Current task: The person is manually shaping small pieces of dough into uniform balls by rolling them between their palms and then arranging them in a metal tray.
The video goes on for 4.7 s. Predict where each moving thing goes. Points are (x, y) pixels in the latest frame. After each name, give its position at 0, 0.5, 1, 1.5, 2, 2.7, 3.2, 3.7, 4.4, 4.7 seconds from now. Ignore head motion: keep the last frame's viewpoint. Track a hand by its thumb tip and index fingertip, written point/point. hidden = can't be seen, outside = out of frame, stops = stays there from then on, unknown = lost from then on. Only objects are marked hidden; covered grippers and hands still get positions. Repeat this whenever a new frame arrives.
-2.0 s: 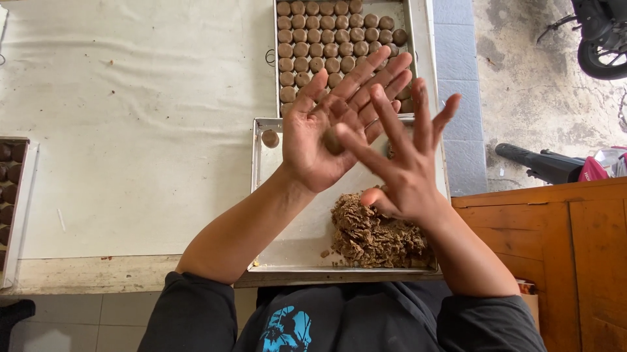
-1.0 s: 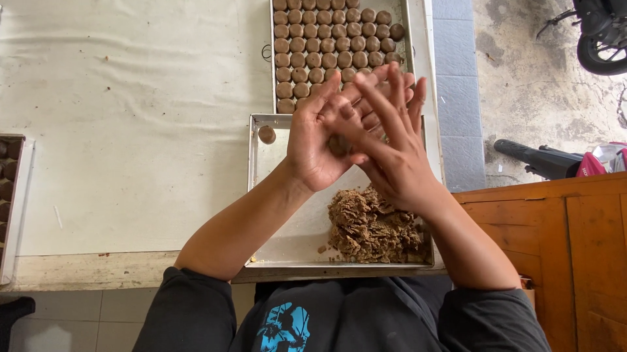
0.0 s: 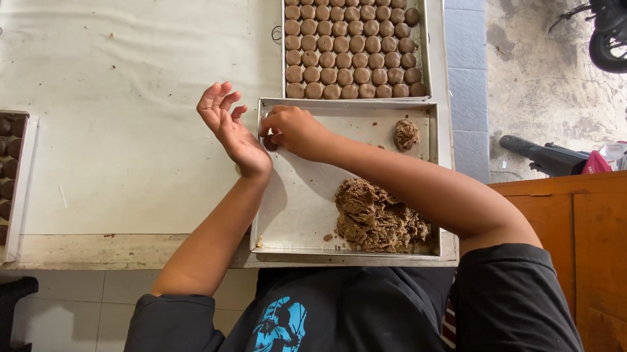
small brown dough piece: hidden hidden hidden hidden hidden (416, 113) (342, 117) hidden hidden hidden
left hand: (223, 111)/(214, 86) (246, 109)/(243, 86) (269, 110)/(261, 91) (274, 109)/(265, 92) (277, 110)/(269, 94) (331, 109)/(343, 83) (332, 18)/outside (367, 65)/(409, 34) (356, 147)/(414, 108) (385, 109)/(426, 101)
right hand: (273, 138)/(266, 138) (368, 142)/(361, 142) (404, 131)/(398, 129) (411, 137)/(404, 128) (418, 142)/(409, 120) (417, 128)/(409, 96) (352, 103)/(339, 98) (324, 149)/(292, 41) (331, 164)/(327, 17) (325, 204)/(304, 66)

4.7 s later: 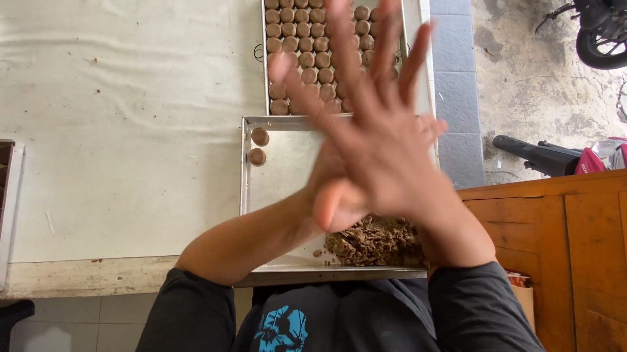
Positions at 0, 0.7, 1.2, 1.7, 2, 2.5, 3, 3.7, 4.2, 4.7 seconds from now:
left hand: (361, 132)/(401, 122) (337, 97)/(389, 110) (321, 72)/(393, 58) (341, 77)/(383, 52) (346, 80)/(379, 52) (350, 82)/(380, 53) (355, 85)/(380, 53) (322, 78)/(378, 52) (307, 67)/(389, 47) (313, 71)/(393, 50)
right hand: (302, 231)/(277, 94) (321, 245)/(268, 98) (350, 143)/(329, 138) (344, 138)/(329, 133) (345, 131)/(333, 136) (346, 133)/(337, 132) (352, 129)/(338, 124) (394, 147)/(394, 132) (355, 137)/(322, 140) (339, 146)/(324, 139)

